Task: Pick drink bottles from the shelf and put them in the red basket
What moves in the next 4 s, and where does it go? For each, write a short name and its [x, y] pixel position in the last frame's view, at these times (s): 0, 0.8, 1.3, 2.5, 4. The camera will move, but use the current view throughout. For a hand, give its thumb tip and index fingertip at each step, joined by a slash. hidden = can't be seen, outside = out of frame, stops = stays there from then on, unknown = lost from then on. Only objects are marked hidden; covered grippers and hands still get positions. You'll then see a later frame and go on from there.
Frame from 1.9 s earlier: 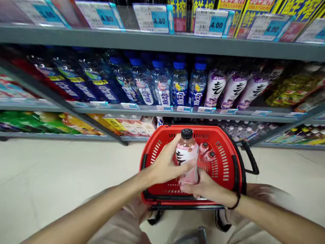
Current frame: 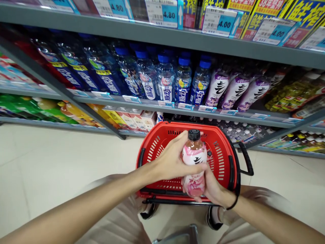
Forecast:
pink-label drink bottle: [194, 165] [195, 172] stops
right hand: [203, 158]/[179, 175] [199, 162]/[179, 193] [197, 163]/[177, 193] [197, 161]/[179, 194] [196, 162]/[177, 191]

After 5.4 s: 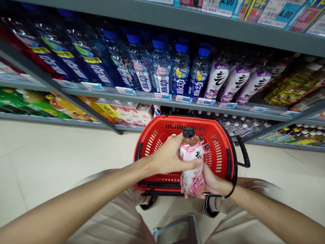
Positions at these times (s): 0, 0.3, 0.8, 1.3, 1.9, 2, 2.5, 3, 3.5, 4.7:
pink-label drink bottle: [192, 163] [192, 163] [192, 164] [192, 163] [192, 163] [192, 163] [192, 163] [192, 163] [192, 163] [184, 146]
left hand: [199, 162]/[197, 142] [199, 161]/[197, 143] [199, 161]/[197, 143] [199, 162]/[197, 142] [199, 161]/[197, 144] [199, 161]/[197, 143] [199, 161]/[196, 144] [199, 161]/[197, 143] [199, 161]/[196, 143] [185, 126]/[186, 125]
right hand: [194, 155]/[177, 184] [194, 156]/[177, 184] [195, 154]/[176, 184] [194, 155]/[174, 182] [196, 154]/[175, 184] [197, 155]/[175, 184] [196, 153]/[176, 184] [196, 153]/[177, 185] [196, 153]/[176, 183] [188, 161]/[185, 154]

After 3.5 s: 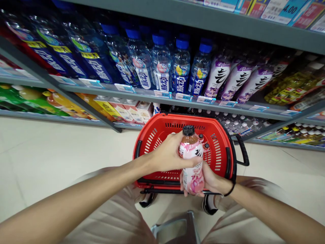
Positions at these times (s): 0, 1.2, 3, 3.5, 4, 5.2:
pink-label drink bottle: [192, 161] [184, 144] [217, 147] [213, 147] [211, 145] hidden
purple-label drink bottle: [255, 82] [255, 82] [255, 82] [255, 82] [254, 86] [206, 150]
left hand: [199, 159]/[196, 142] [185, 124]/[186, 124] unknown
right hand: [196, 152]/[175, 181] [188, 159]/[185, 152] [219, 155]/[215, 151] [213, 155]/[213, 152] [212, 156]/[209, 152] [202, 140]/[194, 156]

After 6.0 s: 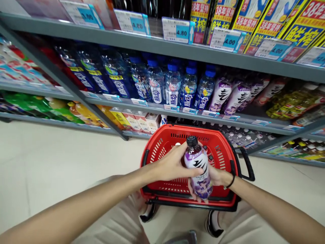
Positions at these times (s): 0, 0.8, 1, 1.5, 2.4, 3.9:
left hand: [201, 173]/[201, 147] [204, 172]/[204, 149] [203, 171]/[201, 152] [204, 173]/[203, 150] [203, 174]/[203, 154] [203, 175]/[203, 156]
right hand: [194, 160]/[191, 187] [198, 161]/[192, 192] [200, 158]/[193, 189] [198, 160]/[197, 193] [199, 162]/[194, 191] [200, 166]/[190, 192]

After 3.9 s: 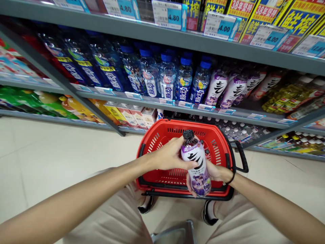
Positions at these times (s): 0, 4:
purple-label drink bottle: [196, 165] [202, 152]
left hand: [196, 166]/[196, 148] [202, 141]/[198, 140]
right hand: [193, 157]/[184, 183] [206, 158]/[204, 156]

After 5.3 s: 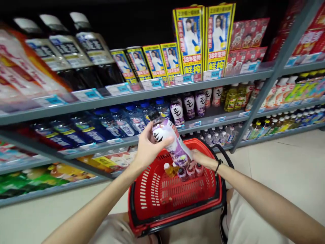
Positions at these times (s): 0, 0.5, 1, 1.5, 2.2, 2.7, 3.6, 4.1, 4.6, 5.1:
purple-label drink bottle: [172, 142] [168, 166] [177, 180] [175, 185] stops
left hand: [174, 136]/[163, 124] [162, 163]/[157, 154] [165, 167]/[164, 157] [167, 168]/[168, 158] [166, 173]/[166, 164] [170, 175]/[168, 167] [171, 175]/[169, 167] [171, 175]/[168, 168] [171, 175]/[169, 168] [172, 172]/[168, 166]

